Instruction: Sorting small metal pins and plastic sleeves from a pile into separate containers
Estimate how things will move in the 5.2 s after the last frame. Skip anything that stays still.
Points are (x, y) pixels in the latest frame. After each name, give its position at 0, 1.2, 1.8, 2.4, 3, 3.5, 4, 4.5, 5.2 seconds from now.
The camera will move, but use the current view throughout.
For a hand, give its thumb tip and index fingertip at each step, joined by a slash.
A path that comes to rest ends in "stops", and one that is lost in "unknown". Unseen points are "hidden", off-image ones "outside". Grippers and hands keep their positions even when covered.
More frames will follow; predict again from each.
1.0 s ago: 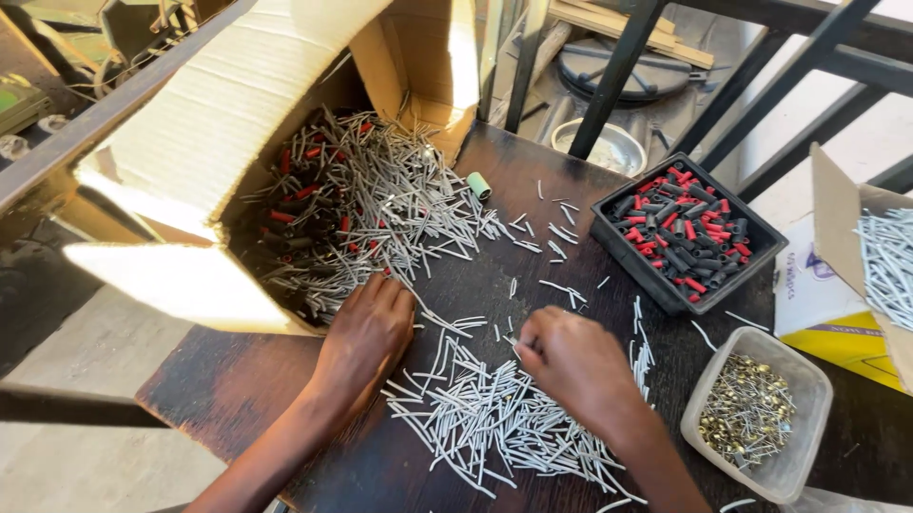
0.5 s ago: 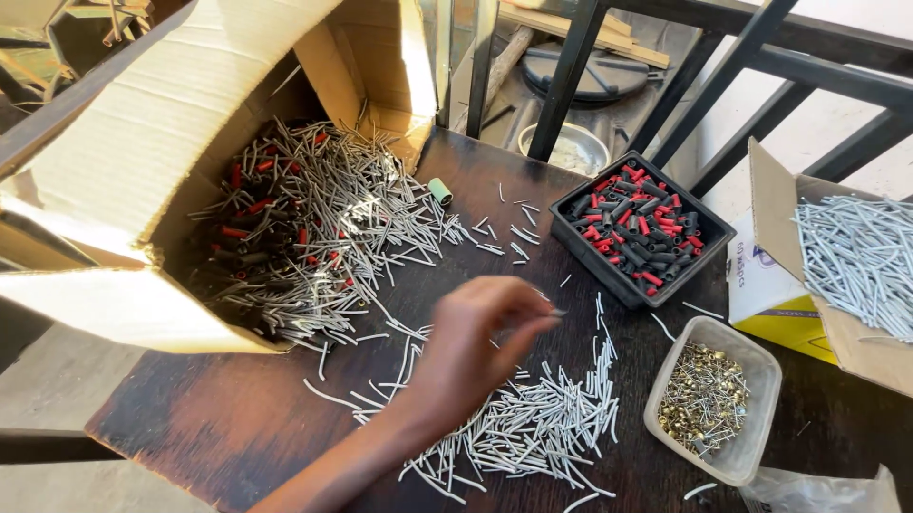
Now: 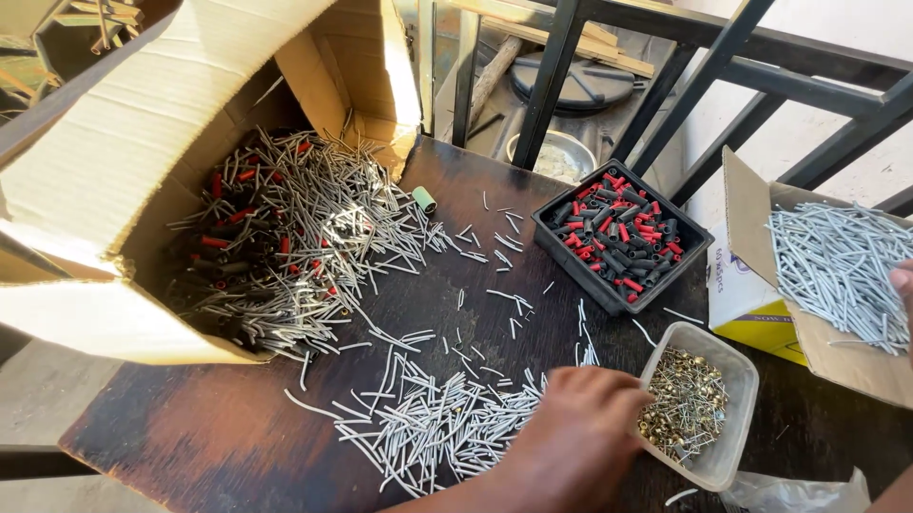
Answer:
pile of white plastic sleeves: (442, 420) (457, 368) (454, 368) (466, 373) stops
small metal pin: hidden hidden hidden hidden hidden (508, 348) (519, 330) hidden hidden
white plastic sleeve: hidden hidden hidden hidden hidden (524, 363) (649, 440) outside hidden
left hand: (640, 447)/(646, 397) (455, 401)/(461, 356) (495, 368)/(521, 340) (501, 350)/(504, 351) (509, 351)/(512, 329) (506, 354)/(497, 335) (511, 335)/(511, 313) (688, 373)/(699, 339) (520, 345)/(510, 348)
right hand: (876, 265)/(872, 259) (475, 457)/(516, 383) (505, 404)/(539, 347) (540, 373)/(544, 357) (538, 383)/(544, 371) (522, 371)/(530, 370) (637, 395)/(636, 395) (909, 313)/(912, 311) (560, 400)/(568, 403)

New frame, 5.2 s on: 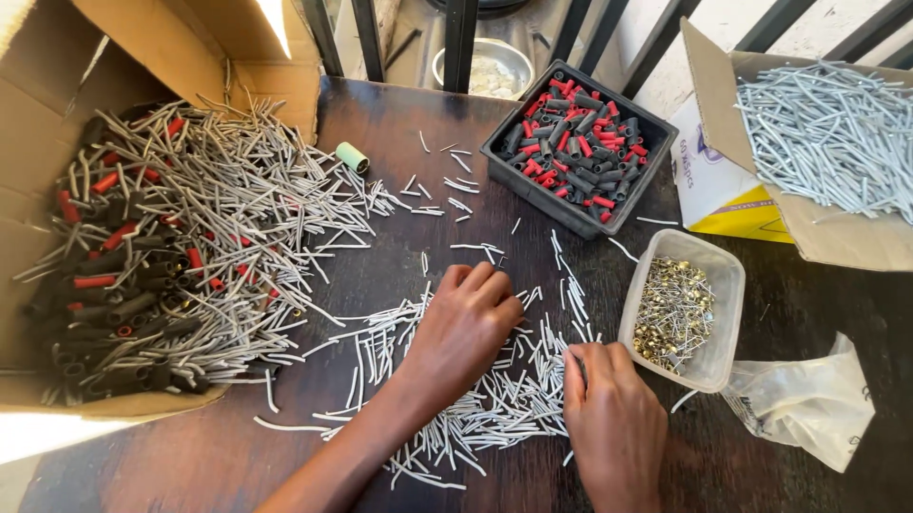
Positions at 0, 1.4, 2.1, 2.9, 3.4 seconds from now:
left hand: (513, 315)/(503, 321) (517, 287)/(521, 271) (506, 311)/(501, 315) (494, 310)/(489, 316) (507, 283)/(504, 282)
right hand: (566, 359)/(574, 359) (858, 184)/(855, 203) (562, 317)/(553, 311) (560, 326)/(554, 319) (548, 323)/(521, 281)

